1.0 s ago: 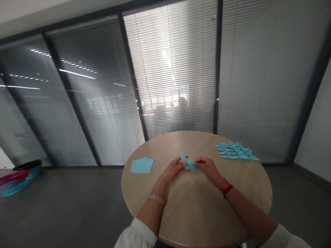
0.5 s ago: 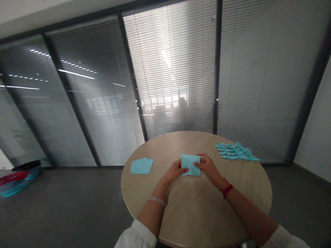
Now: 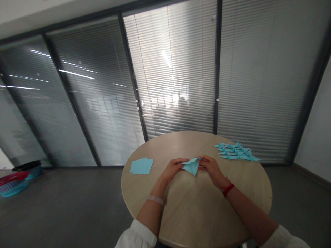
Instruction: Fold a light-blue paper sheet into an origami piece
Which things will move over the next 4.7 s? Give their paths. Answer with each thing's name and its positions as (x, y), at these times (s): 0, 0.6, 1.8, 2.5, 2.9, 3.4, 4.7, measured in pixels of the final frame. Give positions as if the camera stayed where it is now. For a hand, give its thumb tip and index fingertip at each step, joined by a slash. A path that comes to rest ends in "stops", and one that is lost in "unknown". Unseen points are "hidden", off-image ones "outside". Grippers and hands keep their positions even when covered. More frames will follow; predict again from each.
light-blue paper sheet: (191, 166) (191, 168) (191, 172) (177, 161) (189, 172) (186, 169) (187, 166)
left hand: (186, 166)/(189, 160) (189, 165)/(190, 162) (187, 161)/(185, 155) (169, 153)/(167, 152) (185, 159)/(183, 155) (178, 156)/(179, 154) (178, 158)/(179, 157)
right hand: (197, 161)/(196, 159) (193, 162)/(193, 160) (191, 166)/(190, 168) (196, 161)/(195, 165) (192, 165)/(190, 166) (193, 165)/(192, 169) (192, 170)/(188, 161)

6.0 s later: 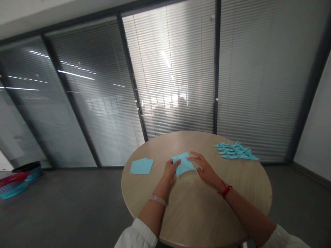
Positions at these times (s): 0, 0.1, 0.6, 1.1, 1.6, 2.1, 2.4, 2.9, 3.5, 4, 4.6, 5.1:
light-blue paper sheet: (184, 164) (184, 164) (184, 163) (190, 164) (189, 164) (184, 161) (185, 162) (191, 164) (192, 165) stops
right hand: (196, 167)/(188, 159) (193, 168)/(186, 163) (190, 169)/(187, 166) (194, 161)/(192, 161) (194, 163)/(192, 161) (193, 171)/(187, 163) (190, 168)/(190, 166) (194, 161)/(195, 162) stops

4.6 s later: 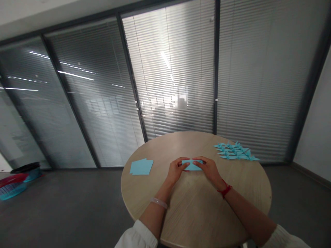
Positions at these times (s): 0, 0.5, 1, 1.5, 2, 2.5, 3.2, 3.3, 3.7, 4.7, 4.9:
left hand: (190, 164)/(190, 160) (189, 163)/(189, 161) (188, 164)/(188, 162) (193, 169)/(188, 163) (186, 160)/(185, 162) (191, 164)/(189, 166) (191, 164)/(189, 170) (192, 164)/(189, 172) (193, 165)/(190, 173) (193, 166)/(192, 172) (192, 165)/(189, 170)
right hand: (194, 162)/(192, 160) (193, 163)/(192, 162) (192, 166)/(192, 167) (193, 165)/(193, 165) (193, 163)/(193, 164) (193, 165)/(193, 165) (193, 163)/(194, 164) (193, 163)/(194, 163) stops

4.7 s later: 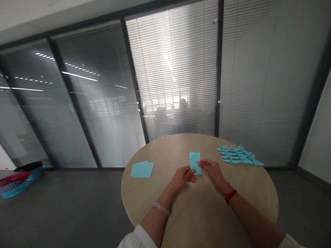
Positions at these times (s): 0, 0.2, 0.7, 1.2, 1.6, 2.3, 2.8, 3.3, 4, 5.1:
light-blue paper sheet: (195, 163) (194, 165) (194, 167) (192, 171) (191, 172) (192, 170) (187, 165) (194, 169) (195, 172) (195, 174)
left hand: (195, 170)/(194, 176) (195, 169)/(191, 174) (193, 167)/(189, 171) (192, 166)/(187, 170) (190, 164)/(185, 169) (190, 164)/(189, 168) (187, 164)/(185, 167) (193, 170)/(194, 172) stops
right hand: (197, 163)/(198, 163) (196, 165)/(196, 164) (195, 166)/(196, 166) (194, 169)/(194, 169) (193, 171)/(194, 171) (194, 169)/(195, 169) (191, 177)/(189, 170) (196, 167)/(196, 167) stops

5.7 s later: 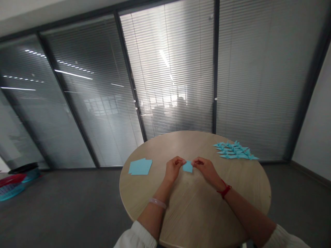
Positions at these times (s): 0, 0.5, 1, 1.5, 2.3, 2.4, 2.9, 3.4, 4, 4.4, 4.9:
left hand: (187, 161)/(185, 163) (184, 159)/(185, 162) (184, 159)/(185, 163) (183, 158)/(183, 163) (184, 160)/(185, 165) (184, 159)/(185, 165) (189, 163)/(190, 164) (187, 161)/(190, 162) (191, 168)/(190, 170) (188, 162)/(188, 167) (190, 165)/(191, 162)

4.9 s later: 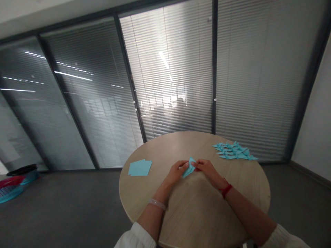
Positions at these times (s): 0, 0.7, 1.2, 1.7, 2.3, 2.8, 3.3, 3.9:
left hand: (189, 165)/(191, 163) (185, 160)/(187, 160) (187, 164)/(189, 162) (185, 161)/(186, 164) (182, 158)/(184, 165) (179, 157)/(182, 162) (182, 158)/(184, 161) (187, 163)/(187, 165)
right hand: (192, 163)/(194, 168) (194, 162)/(195, 163) (194, 162)/(194, 159) (193, 163)/(191, 161) (194, 162)/(191, 159) (190, 167)/(185, 165) (190, 169)/(184, 166) (188, 168)/(188, 172)

